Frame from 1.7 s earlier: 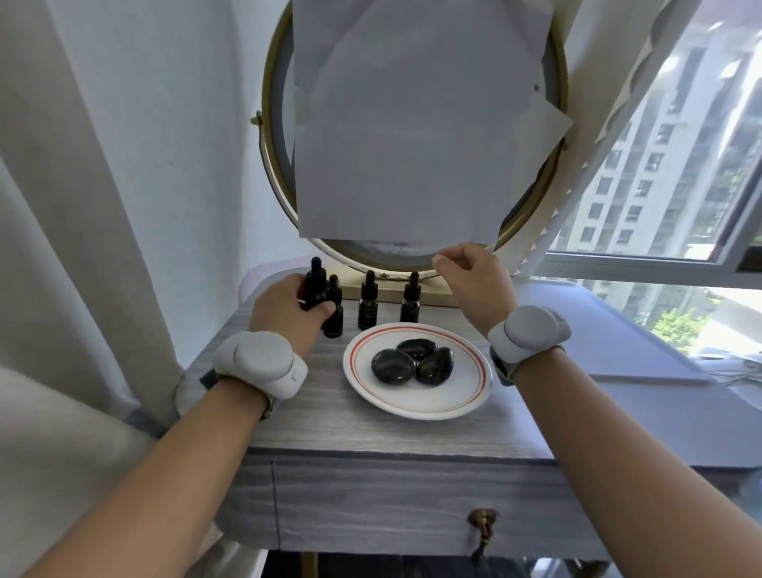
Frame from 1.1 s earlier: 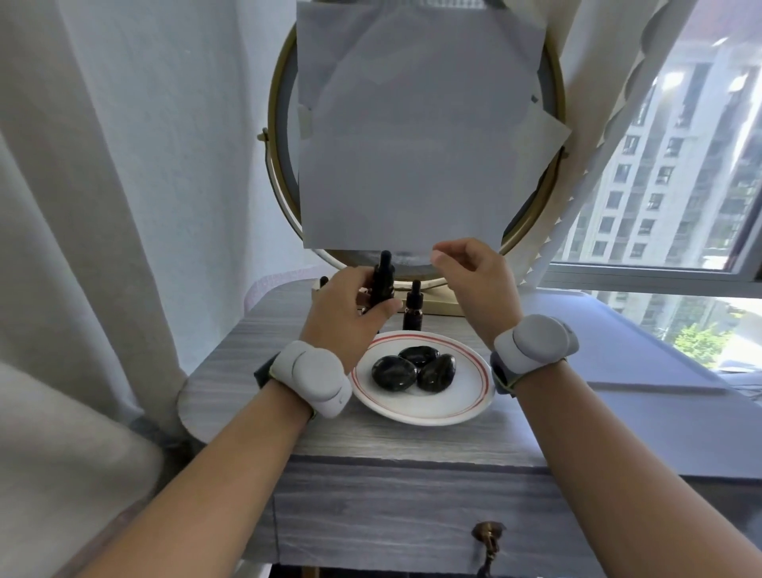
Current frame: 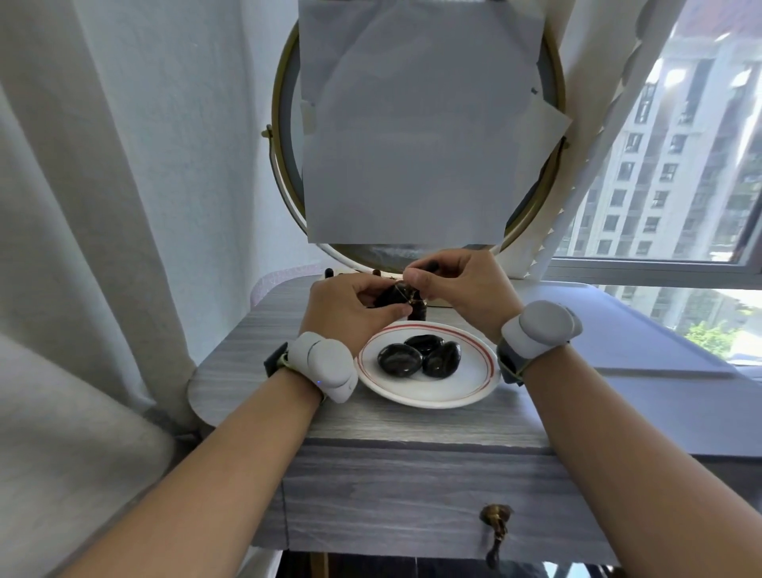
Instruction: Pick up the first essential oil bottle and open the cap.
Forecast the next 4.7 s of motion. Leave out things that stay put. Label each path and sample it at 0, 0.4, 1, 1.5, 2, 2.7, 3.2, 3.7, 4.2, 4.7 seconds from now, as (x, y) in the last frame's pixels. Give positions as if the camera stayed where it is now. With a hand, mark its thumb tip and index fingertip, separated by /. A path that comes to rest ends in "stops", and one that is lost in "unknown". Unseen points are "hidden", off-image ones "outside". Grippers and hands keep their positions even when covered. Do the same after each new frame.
black dropper cap with glass pipette: (418, 279) (415, 272) (412, 273) (414, 269) (415, 271) (419, 274) (429, 260) (418, 273) (420, 272) (447, 249)
right hand: (405, 272)/(405, 271) (410, 275)/(405, 253) (420, 263)/(415, 251) (429, 256)/(420, 257) (427, 257)/(421, 255) (426, 257)/(426, 262) (440, 245)/(435, 244) (425, 257)/(426, 260) (430, 254)/(431, 259) (457, 229)/(453, 244)

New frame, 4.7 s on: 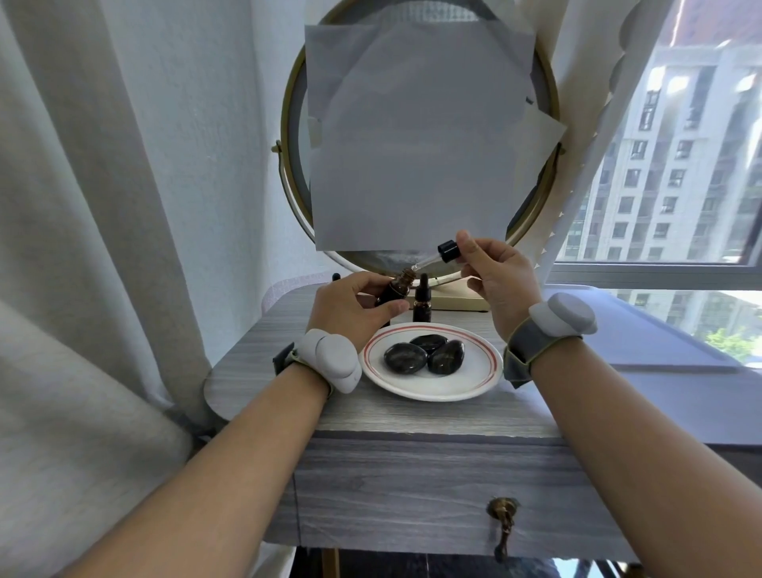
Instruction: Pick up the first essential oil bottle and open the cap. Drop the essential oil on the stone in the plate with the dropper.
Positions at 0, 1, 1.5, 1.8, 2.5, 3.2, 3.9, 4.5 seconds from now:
small amber glass oil bottle: (394, 292) (394, 290) (392, 288) (391, 285) (349, 306) (350, 319) stops
black dropper cap with glass pipette: (448, 251) (446, 253) (456, 249) (471, 254) (443, 307) (436, 314) (426, 320) (438, 316)
left hand: (404, 303)/(395, 279) (405, 301)/(395, 280) (407, 299)/(397, 280) (406, 293)/(392, 273) (362, 308)/(354, 303) (365, 318)/(353, 314) stops
right hand: (457, 232)/(454, 246) (456, 234)/(452, 251) (466, 231)/(462, 251) (480, 234)/(475, 255) (444, 276)/(450, 304) (434, 284)/(442, 304) (421, 294)/(433, 308) (436, 289)/(446, 303)

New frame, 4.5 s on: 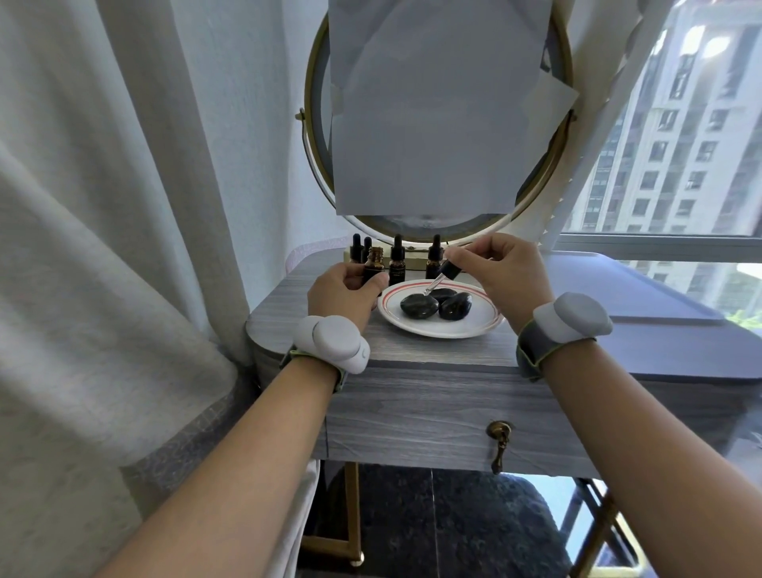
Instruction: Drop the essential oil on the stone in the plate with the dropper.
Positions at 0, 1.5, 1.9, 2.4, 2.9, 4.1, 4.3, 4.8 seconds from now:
black dropper cap with glass pipette: (450, 269) (442, 270) (443, 275) (455, 269) (436, 274) (448, 270) (465, 253) (468, 249)
right hand: (448, 244)/(457, 257) (440, 247)/(451, 259) (438, 251)/(451, 264) (453, 243)/(462, 258) (433, 254)/(443, 264) (448, 247)/(456, 260) (471, 231)/(475, 247) (466, 224)/(479, 245)

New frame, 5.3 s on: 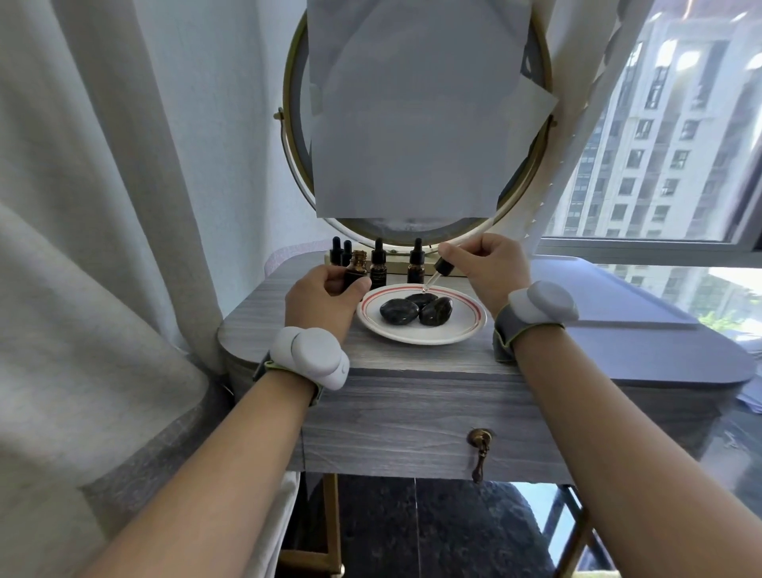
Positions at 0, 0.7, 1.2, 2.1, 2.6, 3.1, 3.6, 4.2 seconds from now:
black dropper cap with glass pipette: (444, 266) (433, 270) (449, 267) (441, 272) (454, 256) (468, 252) (466, 269) (452, 276)
right hand: (441, 240)/(451, 256) (429, 246)/(441, 261) (447, 243)/(457, 257) (437, 250)/(451, 263) (452, 233)/(463, 255) (469, 226)/(474, 251) (467, 241)/(477, 261) (451, 249)/(463, 266)

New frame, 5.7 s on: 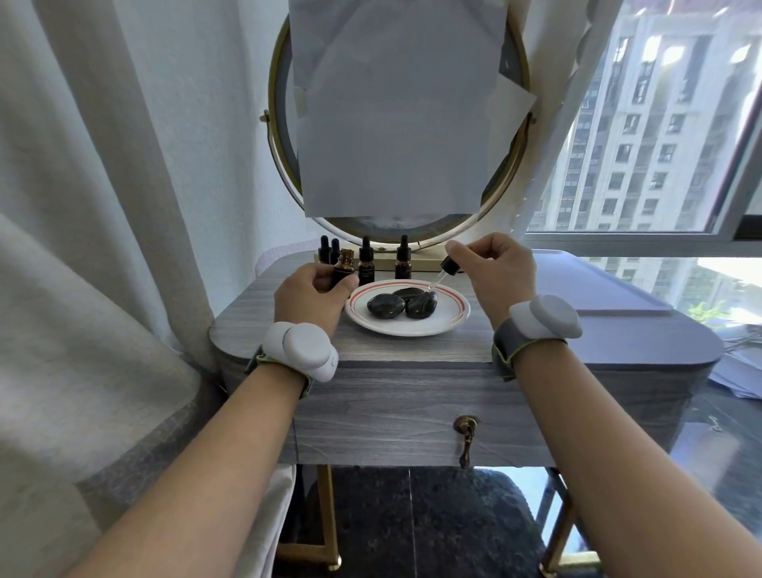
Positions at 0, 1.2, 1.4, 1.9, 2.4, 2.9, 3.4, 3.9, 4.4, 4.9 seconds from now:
right hand: (450, 238)/(460, 253) (457, 248)/(464, 260) (458, 245)/(467, 257) (449, 240)/(458, 254) (438, 249)/(450, 265) (451, 249)/(460, 262) (459, 244)/(465, 257) (438, 250)/(449, 265) (451, 247)/(460, 262) (461, 227)/(461, 248)

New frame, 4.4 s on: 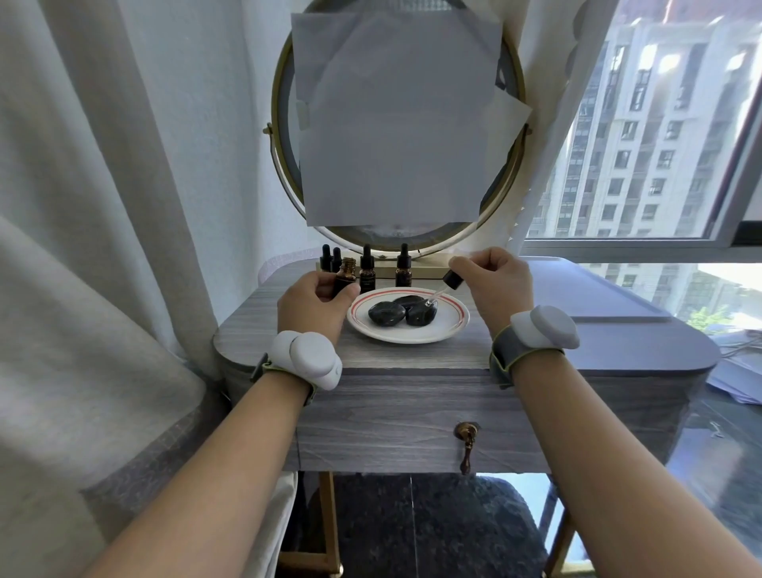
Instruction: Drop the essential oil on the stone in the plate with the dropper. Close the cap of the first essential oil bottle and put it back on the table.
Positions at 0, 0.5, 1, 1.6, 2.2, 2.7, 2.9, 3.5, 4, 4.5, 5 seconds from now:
small amber glass oil bottle: (344, 281) (353, 280) (357, 283) (359, 287) stops
black dropper cap with glass pipette: (452, 279) (452, 260) (404, 237) (404, 245) (384, 256) (377, 257) (378, 257) (384, 263) (381, 265) (380, 262) (375, 260)
left hand: (357, 281)/(346, 277) (366, 282)/(355, 273) (373, 287)/(360, 273) (372, 291)/(361, 274) (375, 291)/(364, 271) (377, 287)/(371, 274) (379, 288)/(373, 275) (381, 291)/(370, 272) (379, 291)/(370, 272) stops
right hand: (450, 256)/(459, 270) (459, 236)/(460, 256) (409, 214)/(409, 231) (409, 223)/(410, 238) (390, 239)/(390, 226) (385, 243)/(386, 225) (382, 247)/(384, 227) (379, 247)/(380, 233) (378, 250)/(380, 232) (379, 249)/(380, 233) (385, 253)/(382, 231)

